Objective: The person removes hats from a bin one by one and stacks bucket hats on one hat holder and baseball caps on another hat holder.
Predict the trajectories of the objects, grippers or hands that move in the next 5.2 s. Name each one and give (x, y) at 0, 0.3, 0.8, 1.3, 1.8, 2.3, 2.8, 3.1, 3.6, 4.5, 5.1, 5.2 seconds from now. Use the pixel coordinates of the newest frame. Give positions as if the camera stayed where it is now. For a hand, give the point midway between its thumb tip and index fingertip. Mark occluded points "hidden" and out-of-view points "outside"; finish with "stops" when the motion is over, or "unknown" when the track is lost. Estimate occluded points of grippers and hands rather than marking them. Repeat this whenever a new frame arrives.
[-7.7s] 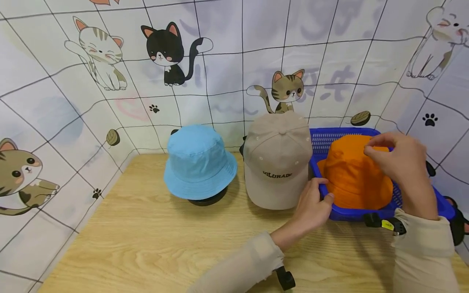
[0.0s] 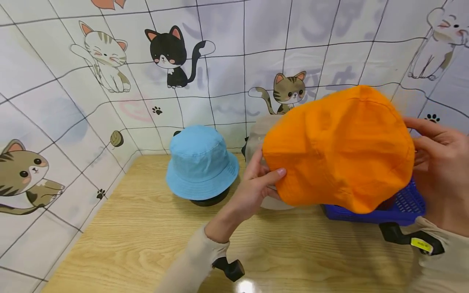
orange bucket hat: (341, 149) (305, 150) (257, 135) (213, 128) (196, 133) (197, 141) (197, 146) (198, 148) stops
left hand: (285, 155) (252, 151) (210, 137) (176, 132) (159, 129) (163, 134) (166, 137) (165, 137) (166, 138) (168, 142) (168, 146) (168, 146)
right hand: (403, 126) (370, 131) (316, 121) (269, 124) (245, 131) (237, 140) (235, 145) (234, 147) (233, 149) stops

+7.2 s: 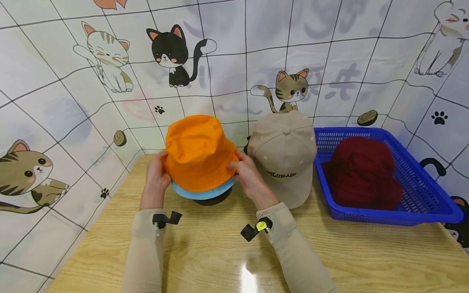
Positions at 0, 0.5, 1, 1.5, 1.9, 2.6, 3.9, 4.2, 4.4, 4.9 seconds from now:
left hand: (172, 148) (171, 141) (172, 148) (173, 151) (175, 155) (175, 157) (171, 159) (170, 153) (166, 148) (162, 136)
right hand: (232, 156) (234, 154) (230, 158) (231, 162) (230, 164) (230, 166) (229, 168) (229, 166) (225, 163) (228, 155)

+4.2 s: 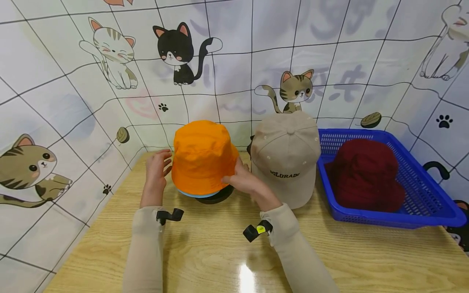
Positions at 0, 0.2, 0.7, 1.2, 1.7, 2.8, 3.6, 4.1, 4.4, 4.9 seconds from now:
maroon bucket hat: (366, 174) (366, 174) (366, 174) (366, 174) (366, 174) (366, 174) (376, 173) (384, 168) (386, 164) (392, 160)
left hand: (173, 151) (169, 145) (166, 134) (205, 136) (265, 165) (353, 210) stops
right hand: (232, 165) (229, 162) (233, 154) (263, 134) (320, 127) (385, 155) (388, 150) (406, 137) (420, 130) (431, 123)

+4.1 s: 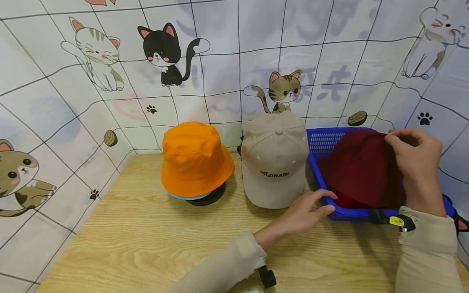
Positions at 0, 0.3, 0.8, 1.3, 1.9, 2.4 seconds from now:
maroon bucket hat: (363, 167) (365, 162) (369, 159) (376, 163) (369, 170) (362, 170)
left hand: (340, 204) (340, 204) (340, 204) (339, 201) (335, 192) (329, 190)
right hand: (389, 135) (401, 128) (411, 121) (408, 122) (397, 127) (385, 139)

